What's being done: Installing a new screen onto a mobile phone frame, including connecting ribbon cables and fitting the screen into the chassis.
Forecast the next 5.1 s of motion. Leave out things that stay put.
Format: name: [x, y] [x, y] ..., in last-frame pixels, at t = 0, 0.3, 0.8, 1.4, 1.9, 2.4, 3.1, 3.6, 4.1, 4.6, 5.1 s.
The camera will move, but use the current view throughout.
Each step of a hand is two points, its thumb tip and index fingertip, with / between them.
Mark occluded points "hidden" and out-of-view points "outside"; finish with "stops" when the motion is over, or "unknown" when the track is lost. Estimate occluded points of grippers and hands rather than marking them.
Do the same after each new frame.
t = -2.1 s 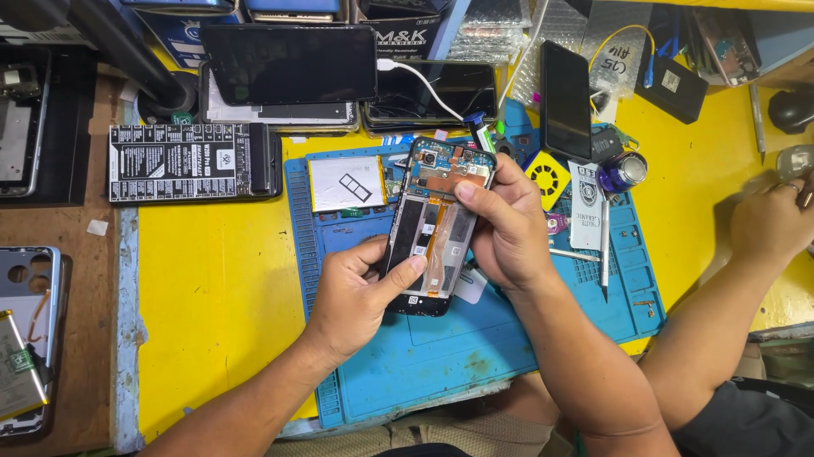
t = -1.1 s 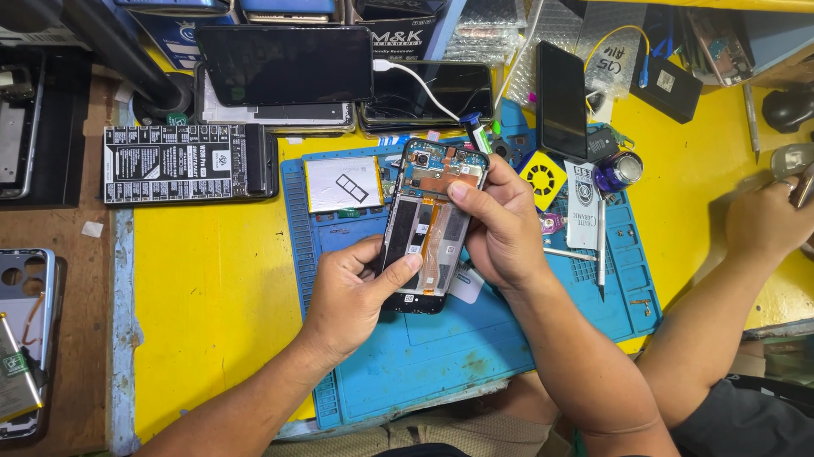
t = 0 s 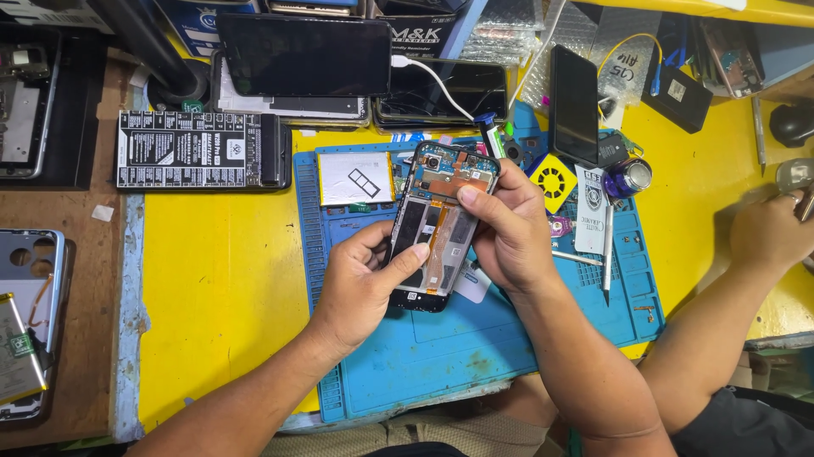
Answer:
opened phone chassis with exposed circuit board and orange ribbon cable: [440, 226] [437, 230] [424, 244] [420, 249] [418, 255] [403, 232] [410, 242] [410, 240] [418, 237] [417, 243] [390, 238]
left hand: [433, 249]/[428, 231] [428, 245]/[425, 234] [418, 239]/[417, 240] [412, 229]/[415, 241] [417, 237]/[413, 229] [395, 222]/[392, 217] [396, 233]/[397, 222] [392, 230]/[395, 226] [405, 252]/[407, 219] [408, 241]/[407, 220] [379, 226]/[381, 219]
right hand: [458, 187]/[465, 171] [452, 194]/[459, 177] [439, 206]/[445, 188] [436, 215]/[442, 196] [432, 220]/[438, 203] [393, 264]/[403, 212] [401, 249]/[409, 233] [399, 252]/[407, 235] [404, 245]/[413, 228] [417, 233]/[416, 239] [434, 220]/[433, 195]

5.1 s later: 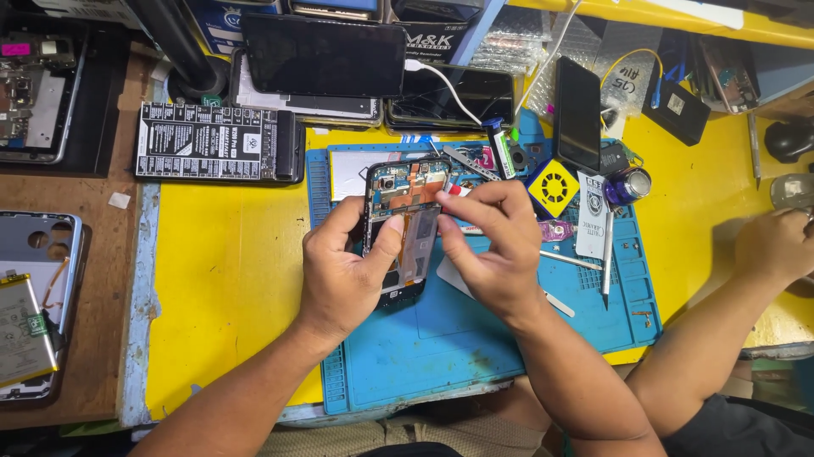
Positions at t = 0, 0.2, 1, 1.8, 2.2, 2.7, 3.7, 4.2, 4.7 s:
opened phone chassis with exposed circuit board and orange ribbon cable: [402, 231] [404, 231] [408, 228] [399, 229] [371, 220] [373, 223] [377, 233] [374, 216] [370, 201]
left hand: [391, 219]/[393, 213] [391, 219]/[393, 214] [400, 223]/[399, 224] [390, 217]/[390, 217] [360, 189]/[360, 177] [364, 188]/[364, 180] [384, 204]/[386, 198] [367, 192]/[369, 184] [355, 211]/[351, 218]
right hand: [445, 215]/[445, 191] [428, 223]/[423, 207] [429, 224]/[428, 216] [448, 217]/[451, 208] [433, 238]/[437, 229] [421, 271]/[412, 272] [398, 291]/[402, 288] [411, 250]/[411, 245] [399, 237]/[403, 229]

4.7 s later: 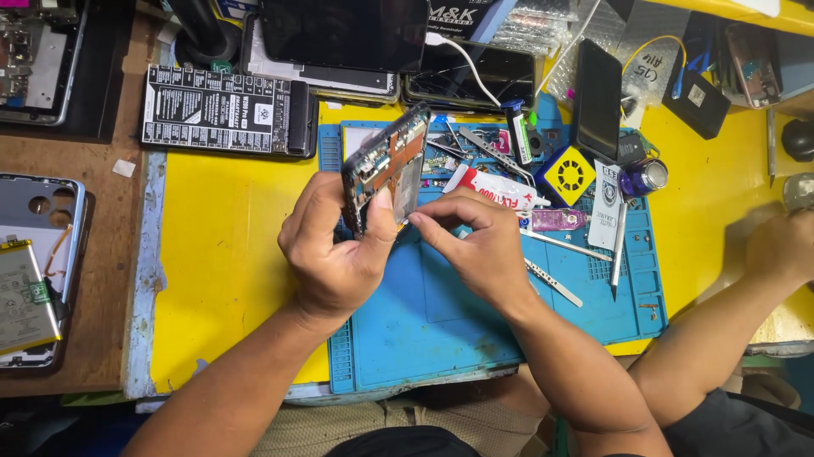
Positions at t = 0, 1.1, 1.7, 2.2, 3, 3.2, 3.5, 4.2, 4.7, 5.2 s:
opened phone chassis with exposed circuit board and orange ribbon cable: [387, 180] [399, 187] [412, 198] [411, 193] [406, 182] [407, 183] [413, 188] [413, 187] [412, 203] [426, 215]
left hand: [374, 190]/[369, 197] [390, 192]/[385, 200] [402, 202]/[402, 205] [406, 197]/[407, 202] [394, 184]/[392, 190] [394, 186]/[391, 195] [400, 191]/[402, 199] [401, 187]/[399, 197] [402, 188]/[399, 190] [422, 197]/[421, 197]
right hand: [414, 220]/[417, 212] [407, 246]/[418, 252] [424, 219]/[426, 206] [423, 217]/[425, 212] [414, 232]/[421, 230] [432, 225]/[437, 225] [440, 226]/[433, 204] [441, 221]/[439, 215] [451, 210]/[465, 177] [442, 219]/[455, 193]

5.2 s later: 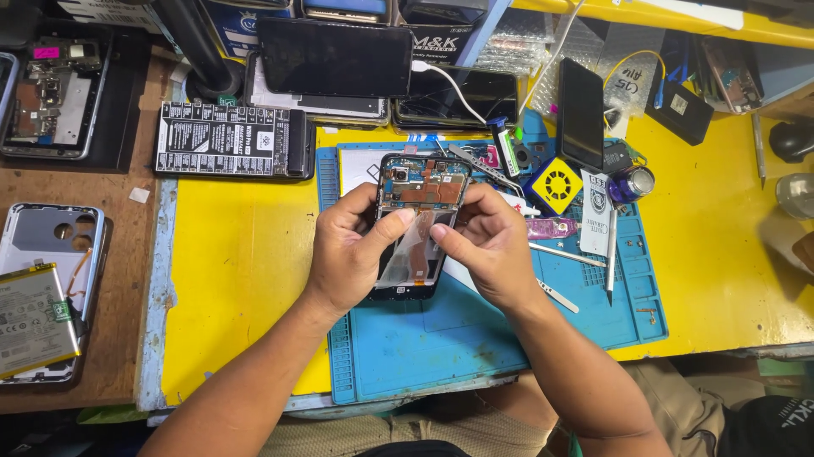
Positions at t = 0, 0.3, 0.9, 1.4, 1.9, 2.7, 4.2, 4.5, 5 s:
opened phone chassis with exposed circuit board and orange ribbon cable: [417, 226] [421, 231] [429, 242] [430, 241] [437, 236] [434, 235] [441, 233] [441, 234] [453, 227]
left hand: [412, 209]/[411, 209] [416, 214]/[414, 216] [423, 230]/[424, 228] [424, 229]/[427, 228] [424, 251]/[431, 217] [404, 220]/[406, 209] [416, 223]/[412, 190] [417, 225]/[412, 189] [418, 236]/[420, 185]
right hand: [433, 229]/[444, 205] [426, 230]/[438, 206] [415, 241]/[420, 231] [415, 239]/[420, 239] [428, 232]/[431, 234] [417, 236]/[427, 233] [431, 222]/[442, 222] [429, 224]/[441, 223] [442, 215]/[453, 212]

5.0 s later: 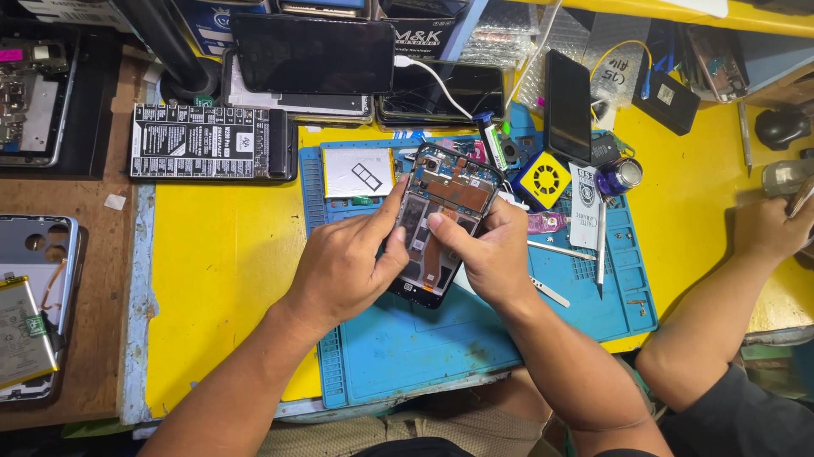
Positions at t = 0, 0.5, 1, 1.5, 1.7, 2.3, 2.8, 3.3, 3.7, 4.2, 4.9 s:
opened phone chassis with exposed circuit board and orange ribbon cable: [440, 225] [445, 222] [445, 222] [448, 220] [450, 219] [448, 221] [449, 225] [432, 236] [429, 242] [427, 234] [391, 189]
left hand: [404, 235]/[405, 183] [407, 245]/[408, 181] [399, 247]/[408, 181] [415, 266]/[408, 179] [411, 271]/[409, 180] [406, 267]/[410, 182] [407, 261]/[410, 181] [411, 238]/[400, 195] [410, 232]/[405, 215] [396, 220]/[409, 208] [347, 177]/[372, 176]
right hand: [429, 214]/[439, 209] [433, 210]/[443, 204] [437, 208]/[445, 202] [442, 211]/[448, 199] [446, 210]/[451, 197] [443, 208]/[443, 194] [443, 208]/[438, 188] [427, 226]/[425, 206] [413, 248]/[419, 241] [417, 229]/[426, 225] [479, 166]/[459, 172]

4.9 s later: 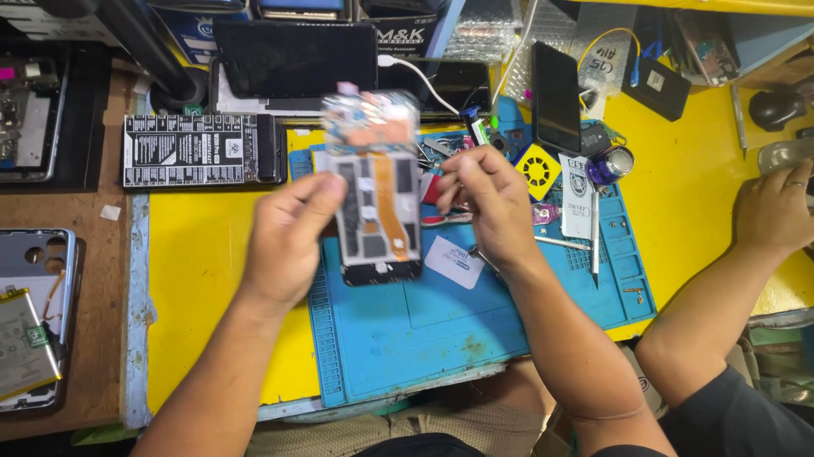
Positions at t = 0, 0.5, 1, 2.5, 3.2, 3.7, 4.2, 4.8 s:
opened phone chassis with exposed circuit board and orange ribbon cable: [376, 188] [255, 119] [291, 123] [416, 342] [396, 342] stops
left hand: [331, 178]/[358, 176] [202, 131]/[231, 128] [225, 133]/[239, 127] [415, 359]/[419, 334] [392, 411]/[395, 407] unknown
right hand: [463, 161]/[445, 168] [381, 197]/[374, 181] [356, 203]/[364, 183] [443, 366]/[435, 340] [452, 393]/[451, 344] [466, 451]/[453, 445] [394, 434]/[397, 439] [381, 415]/[390, 419]

